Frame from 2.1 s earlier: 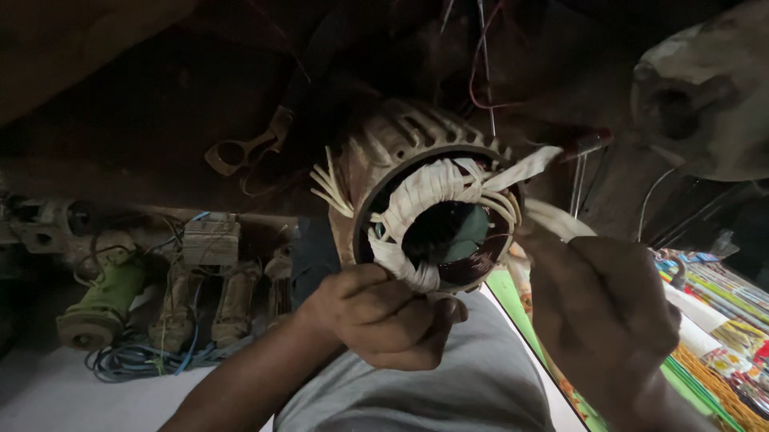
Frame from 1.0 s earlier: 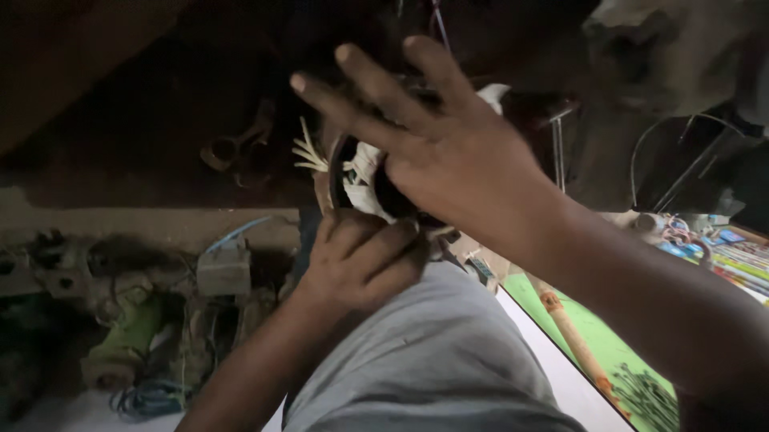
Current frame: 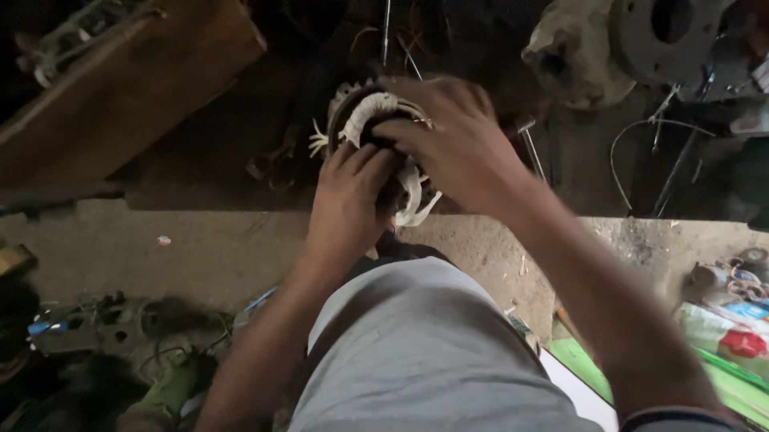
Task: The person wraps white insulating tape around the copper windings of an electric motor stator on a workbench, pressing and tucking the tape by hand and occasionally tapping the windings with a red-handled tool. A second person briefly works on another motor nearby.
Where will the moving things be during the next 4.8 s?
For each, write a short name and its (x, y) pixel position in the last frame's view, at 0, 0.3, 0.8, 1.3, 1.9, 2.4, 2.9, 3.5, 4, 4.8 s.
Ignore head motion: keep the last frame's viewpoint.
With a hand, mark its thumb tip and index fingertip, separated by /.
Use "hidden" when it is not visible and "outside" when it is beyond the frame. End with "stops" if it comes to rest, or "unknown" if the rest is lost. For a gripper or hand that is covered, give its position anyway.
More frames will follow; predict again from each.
electric motor stator: (379, 130) (391, 139) (388, 140) (386, 140) (383, 154) (379, 156) (377, 141) (382, 153) (401, 136) (386, 120)
white insulating tape strip: (413, 202) (428, 198) (433, 201) (421, 181) (473, 198) (434, 183) (480, 221) (428, 235) (465, 239) (416, 191)
left hand: (392, 195)/(396, 158) (405, 187)/(405, 167) (399, 180)/(399, 167) (399, 185)/(394, 174) (397, 178)/(392, 159) (402, 175)/(393, 162) (407, 165)/(397, 179) (398, 207)/(385, 176) (430, 189)/(424, 171) (377, 192)/(409, 211)
right hand: (394, 149)/(389, 134) (446, 186)/(451, 164) (450, 196)/(449, 190) (432, 208)/(434, 204) (393, 258)/(379, 234) (388, 256)/(383, 249) (653, 340)/(666, 325) (445, 248)/(436, 242) (489, 317)/(488, 301) (543, 161)/(542, 119)

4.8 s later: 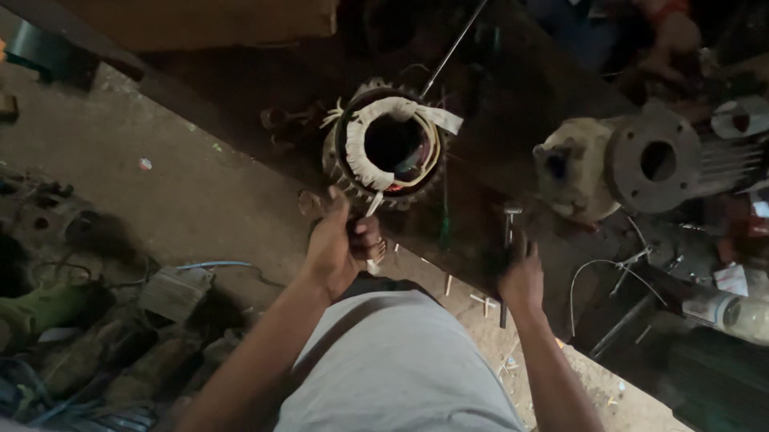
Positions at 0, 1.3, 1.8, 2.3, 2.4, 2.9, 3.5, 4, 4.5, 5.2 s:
electric motor stator: (387, 144) (387, 144) (387, 144) (387, 144) (387, 144) (380, 124) (377, 113) (377, 100) stops
white insulating tape strip: (374, 210) (353, 189) (346, 194) (404, 207) (419, 197) (427, 195) (419, 186) (391, 210) (381, 214) (390, 208)
red-tipped mallet with metal handle: (509, 246) (464, 68) (500, 116) stops
left hand: (336, 192)/(357, 226) (335, 169)/(348, 185) (331, 178)/(334, 196) (428, 258)/(429, 252) (433, 252)/(437, 239) (373, 167)/(390, 154) (369, 171)/(382, 141) (371, 219)/(388, 193) (354, 186)/(364, 168) (349, 200)/(369, 177)
right hand: (504, 250)/(519, 212) (459, 149)/(451, 135) (504, 172)/(511, 146) (430, 214)/(403, 230) (434, 212)/(405, 225) (430, 138)/(427, 157) (433, 148)/(420, 160) (400, 230)/(395, 200) (392, 210)/(385, 184) (386, 202)/(389, 177)

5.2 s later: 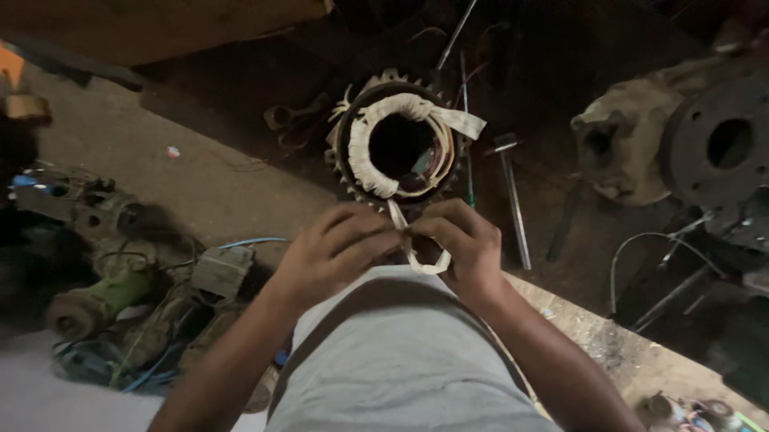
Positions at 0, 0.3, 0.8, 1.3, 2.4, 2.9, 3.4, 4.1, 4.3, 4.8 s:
electric motor stator: (396, 142) (396, 142) (397, 146) (399, 154) (405, 161) (408, 161) (402, 143) (387, 121) (380, 116) (382, 109)
white insulating tape strip: (417, 258) (424, 255) (432, 181) (455, 210) (493, 265) (576, 264) (462, 265) (434, 160) (417, 162) (449, 125)
left hand: (375, 251)/(393, 233) (382, 232)/(393, 211) (374, 216)/(387, 182) (395, 203)/(410, 179) (402, 212)/(414, 204) (405, 205)/(416, 195) (401, 187)/(417, 177) (401, 181)/(417, 162) (389, 180)/(402, 164) (388, 166)/(385, 181)
right hand: (412, 246)/(413, 226) (417, 241)/(421, 224) (454, 186)/(446, 169) (453, 226)/(453, 180) (572, 366)/(571, 362) (730, 368)/(738, 359) (562, 258)/(564, 237) (442, 184)/(435, 161) (452, 173)/(446, 162) (479, 128)/(470, 105)

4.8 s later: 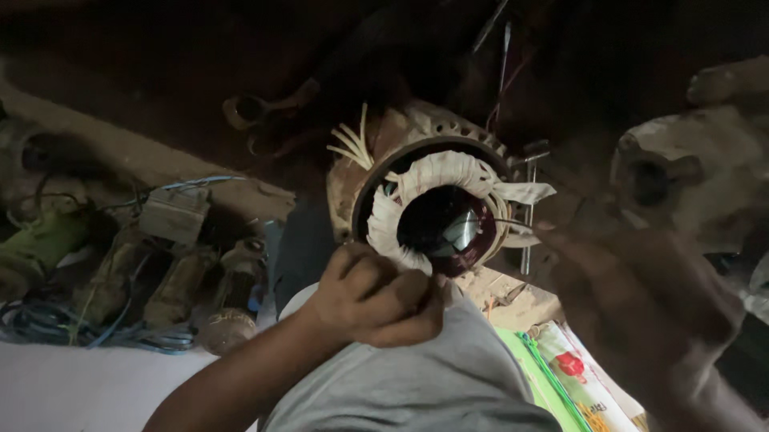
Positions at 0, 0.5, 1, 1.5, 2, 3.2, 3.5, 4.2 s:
electric motor stator: (430, 202) (427, 200) (421, 208) (424, 202) (423, 202) (404, 212) (408, 227) (455, 262)
white insulating tape strip: (519, 240) (550, 218) (507, 206) (562, 193) (570, 189) (470, 292) (451, 312) (489, 290)
left hand: (429, 268)/(430, 301) (424, 267)/(440, 296) (437, 282)/(435, 292) (446, 290)/(423, 303) (448, 295)/(420, 303) (428, 300)/(436, 292) (428, 300)/(447, 277) (443, 289)/(458, 268)
right hand: (558, 250)/(559, 234) (520, 254)/(492, 229) (478, 280)/(469, 228) (496, 246)/(471, 221) (482, 254)/(464, 225) (445, 261)/(452, 250) (463, 259)/(467, 240) (484, 338)/(501, 331)

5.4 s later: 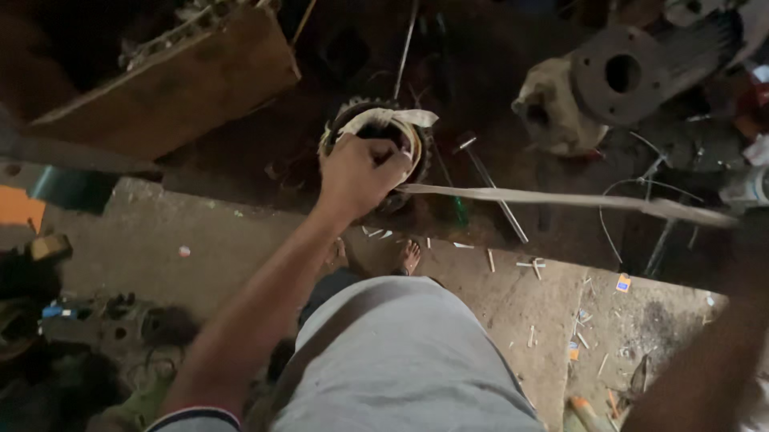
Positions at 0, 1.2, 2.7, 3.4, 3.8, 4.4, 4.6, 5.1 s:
electric motor stator: (375, 146) (376, 138) (378, 148) (379, 150) (382, 151) (394, 152) (393, 146) (392, 154)
white insulating tape strip: (553, 199) (430, 189) (417, 215) (422, 216) (441, 217) (460, 226) (440, 224) (418, 236)
red-tipped mallet with metal handle: (494, 190) (494, 190) (494, 190) (494, 190) (494, 190) (494, 190) (494, 190) (498, 165)
left hand: (404, 157)/(399, 169) (388, 183)/(388, 165) (384, 190)/(385, 170) (392, 188)/(381, 181) (387, 201)/(389, 176) (414, 201)/(401, 167) (403, 216)/(410, 212) (368, 205)/(392, 224)
right hand: (705, 219)/(718, 197) (403, 153)/(411, 131) (429, 230)/(421, 224) (435, 257)/(438, 275) (452, 291)/(471, 287) (482, 311)/(487, 300) (489, 284)/(497, 297) (504, 175)/(506, 160)

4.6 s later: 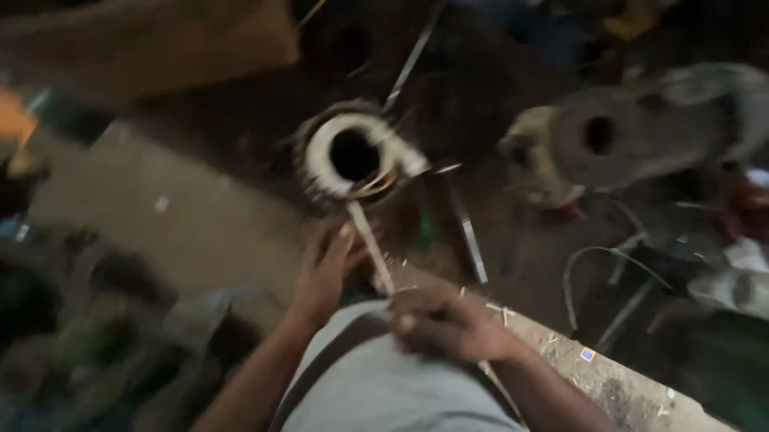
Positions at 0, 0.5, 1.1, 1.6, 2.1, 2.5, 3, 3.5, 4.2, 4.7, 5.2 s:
electric motor stator: (350, 154) (354, 162) (356, 157) (350, 160) (349, 171) (351, 175) (339, 146) (325, 134) (316, 135) stops
white insulating tape strip: (371, 246) (361, 254) (372, 248) (364, 241) (335, 249) (335, 251) (321, 209) (309, 187) (339, 206) (311, 228) (321, 243)
red-tipped mallet with metal handle: (466, 226) (468, 205) (481, 304) (473, 181) (393, 212) (422, 180) (454, 183) (432, 194) stops
left hand: (340, 229)/(353, 226) (319, 208)/(337, 234) (331, 213)/(339, 225) (332, 218)/(333, 238) (327, 229)/(337, 249) (321, 233)/(328, 258) (300, 190)/(287, 157) (296, 164)/(289, 126) (337, 264)/(344, 252) (291, 247)/(303, 227) (281, 219)/(300, 203)
right hand: (403, 324)/(408, 340) (467, 215)/(474, 201) (428, 245)/(407, 222) (486, 248)/(468, 211) (421, 235)/(411, 213) (436, 220)/(429, 187) (451, 207)/(450, 202) (364, 194)/(343, 173) (359, 220)/(349, 238) (313, 294)/(307, 281) (330, 242)/(330, 221)

